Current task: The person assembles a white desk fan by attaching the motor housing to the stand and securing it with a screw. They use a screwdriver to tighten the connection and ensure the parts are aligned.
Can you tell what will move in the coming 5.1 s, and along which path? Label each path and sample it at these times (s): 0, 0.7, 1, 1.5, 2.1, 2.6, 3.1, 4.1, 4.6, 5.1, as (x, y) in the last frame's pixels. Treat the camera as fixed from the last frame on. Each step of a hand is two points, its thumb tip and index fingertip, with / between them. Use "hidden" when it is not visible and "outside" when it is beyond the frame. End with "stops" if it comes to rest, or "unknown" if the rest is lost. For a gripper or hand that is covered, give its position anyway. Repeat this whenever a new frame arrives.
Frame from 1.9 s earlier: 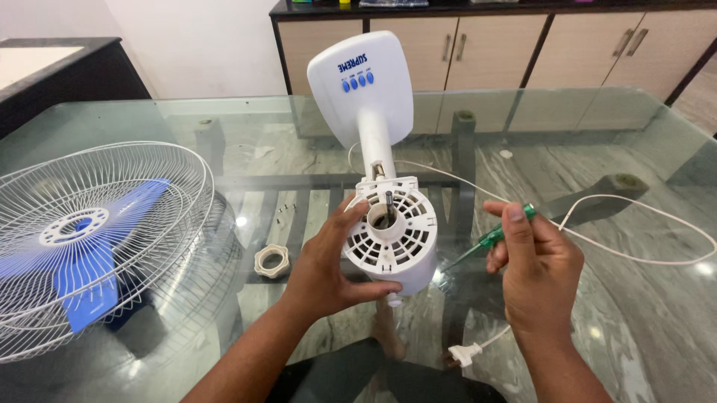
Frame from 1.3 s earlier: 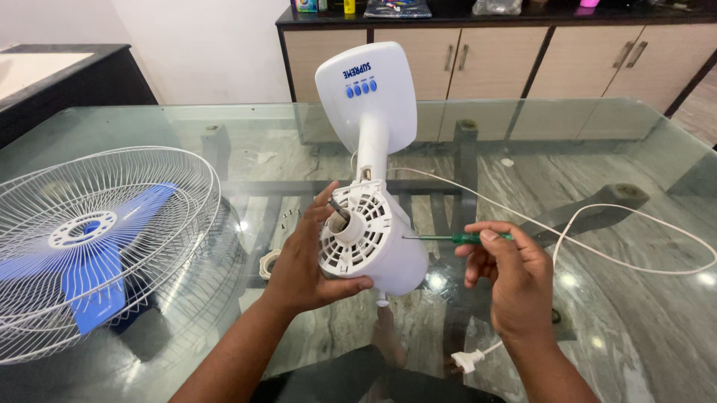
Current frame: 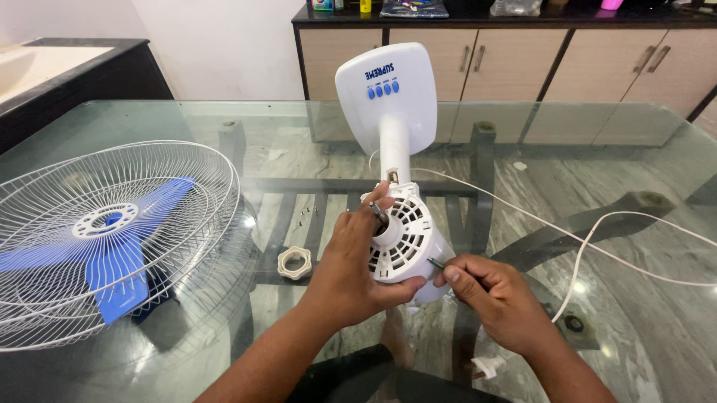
white desk fan body (base, stand and motor housing): (395, 170) (399, 173) (398, 173) (391, 174) (397, 175) (396, 176) (400, 175) (396, 180) (381, 180) (381, 177)
green-handled screwdriver: (444, 268) (475, 278) (473, 277) (509, 284) (462, 304) (439, 308) (435, 306) (450, 301) (449, 295) (472, 294)
left hand: (418, 286)/(387, 198) (428, 290)/(386, 196) (428, 289)/(388, 196) (434, 291)/(393, 196) (430, 316)/(406, 207) (424, 302)/(409, 199) (426, 308)/(410, 205) (445, 307)/(402, 204) (433, 292)/(395, 201) (437, 295)/(409, 204)
right hand: (448, 272)/(439, 287) (463, 282)/(467, 284) (462, 278)/(468, 277) (496, 290)/(509, 300) (472, 305)/(461, 310) (445, 314)/(442, 335) (438, 314)/(429, 329) (454, 311)/(434, 332) (454, 301)/(457, 326) (481, 295)/(468, 312)

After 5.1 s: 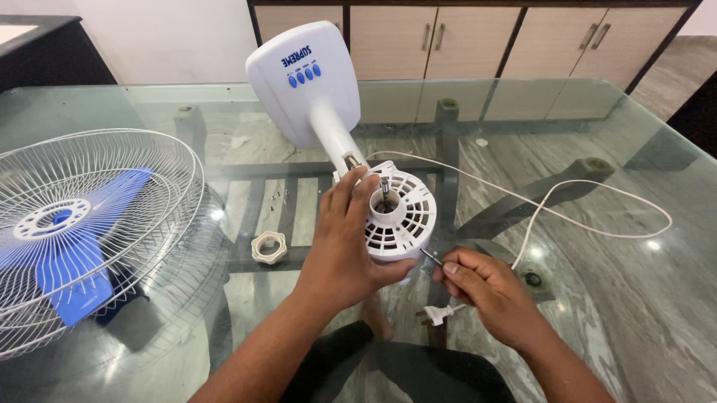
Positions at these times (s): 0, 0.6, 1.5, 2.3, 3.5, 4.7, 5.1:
white desk fan body (base, stand and motor housing): (344, 152) (352, 156) (355, 163) (350, 159) (341, 156) (330, 162) (324, 163)
green-handled screwdriver: (439, 263) (449, 273) (438, 283) (446, 279) (456, 264) (487, 192) (485, 208)
left hand: (407, 267)/(373, 178) (406, 278)/(379, 182) (394, 291)/(381, 190) (392, 290)/(380, 188) (427, 282)/(377, 176) (409, 266)/(391, 194) (400, 272)/(366, 177)
right hand: (448, 263)/(436, 280) (438, 269)/(426, 273) (421, 281)/(431, 284) (420, 282)/(432, 282) (416, 273)/(456, 233) (460, 196)/(441, 180) (456, 198)/(447, 182)

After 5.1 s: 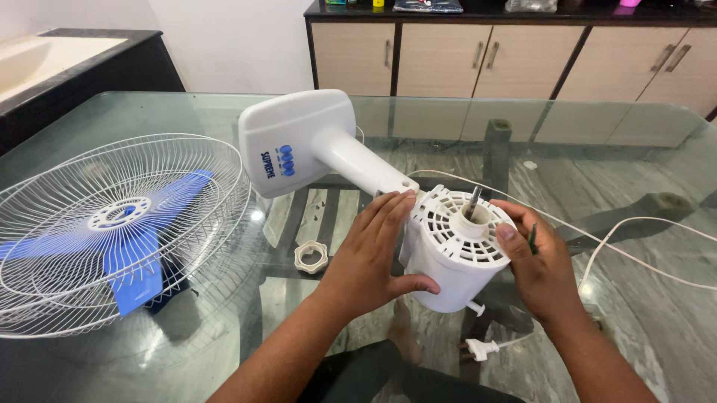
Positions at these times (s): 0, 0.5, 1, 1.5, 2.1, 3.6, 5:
white desk fan body (base, stand and motor housing): (370, 179) (372, 180) (374, 169) (376, 166) (379, 166) (396, 174) (397, 178)
left hand: (437, 294)/(411, 197) (436, 294)/(413, 204) (420, 272)/(411, 213) (298, 189)/(256, 154) (297, 203)/(254, 155) (295, 194)/(260, 139) (296, 195)/(271, 155)
right hand: (502, 224)/(492, 206) (460, 283)/(493, 205) (477, 256)/(510, 194) (479, 254)/(521, 185) (471, 255)/(504, 197) (486, 261)/(538, 202) (508, 225)/(542, 210)

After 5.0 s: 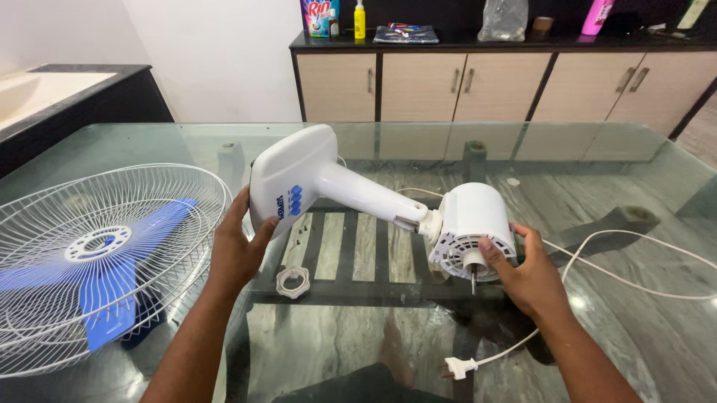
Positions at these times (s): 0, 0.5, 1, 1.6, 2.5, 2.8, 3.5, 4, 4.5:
white desk fan body (base, stand and motor housing): (375, 201) (374, 198) (369, 208) (375, 195) (390, 322) (376, 338) (458, 353) (475, 377) (464, 373)
green-handled screwdriver: (520, 249) (521, 243) (516, 246) (510, 236) (502, 232) (504, 236) (549, 274) (570, 314) hidden
left hand: (276, 222)/(251, 183) (275, 221)/(248, 186) (279, 213)/(252, 175) (307, 168)/(291, 77) (290, 328)/(302, 326) (207, 303)/(231, 298) (307, 392)/(306, 388) (505, 308)/(517, 281) (493, 334)/(498, 330)
right hand: (483, 244)/(516, 227) (483, 245)/(510, 225) (484, 245)/(502, 224) (485, 229)/(477, 245) (476, 226)/(474, 230) (473, 230)/(472, 228) (544, 276)/(558, 288) (550, 308)/(561, 298) (487, 289)/(506, 309)

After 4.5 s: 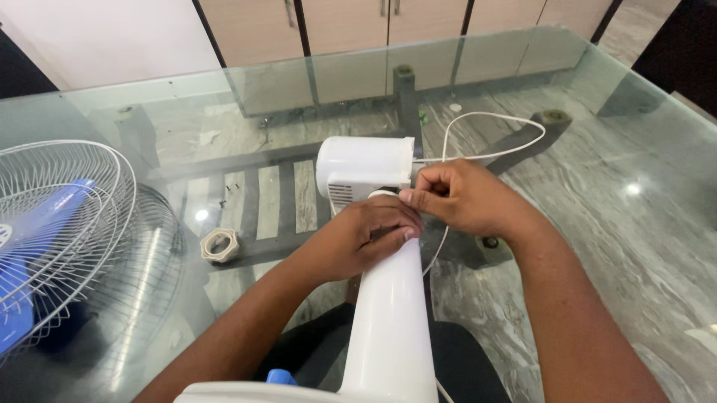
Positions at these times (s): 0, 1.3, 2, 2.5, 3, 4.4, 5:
white desk fan body (base, stand and motor housing): (387, 280) (368, 258) (373, 257) (381, 268) (372, 260) (383, 259) (375, 254)
left hand: (408, 238)/(415, 234) (352, 215)/(368, 187) (352, 227)/(366, 163) (347, 222)/(362, 160) (376, 239)/(373, 158) (361, 189)/(384, 204) (355, 186)/(380, 201)
right hand: (401, 197)/(422, 214) (365, 209)/(375, 196) (366, 205)/(375, 190) (382, 217)/(365, 202) (380, 217)/(372, 196) (365, 198)/(382, 189) (383, 193)/(368, 184)

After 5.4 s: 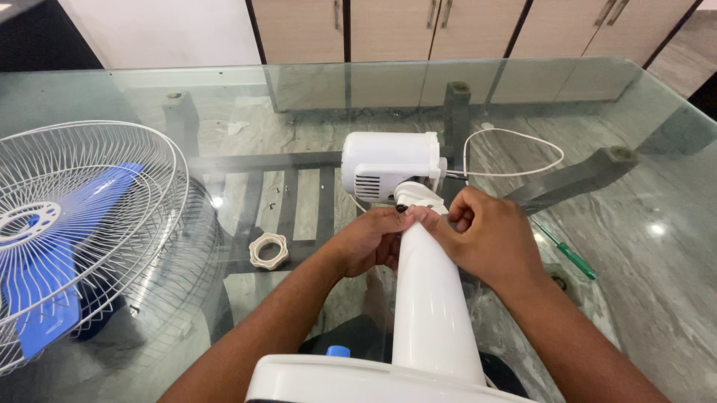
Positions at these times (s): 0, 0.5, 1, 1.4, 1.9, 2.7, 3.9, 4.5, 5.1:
white desk fan body (base, stand and motor housing): (428, 278) (429, 280) (425, 278) (434, 278) (442, 287) (442, 287) (442, 290) (448, 292) (447, 294)
left hand: (411, 207)/(420, 231) (409, 208)/(407, 220) (406, 209)/(404, 220) (412, 212)/(407, 222) (423, 223)/(414, 214) (426, 233)/(434, 195) (438, 235)/(452, 199) (423, 254)/(452, 197) (434, 256)/(450, 200)
right hand: (417, 217)/(457, 229) (423, 219)/(455, 226) (413, 211)/(451, 230) (435, 212)/(448, 214) (450, 224)/(440, 204) (434, 234)/(451, 214) (460, 225)/(461, 192) (435, 232)/(455, 191) (438, 231)/(454, 195)

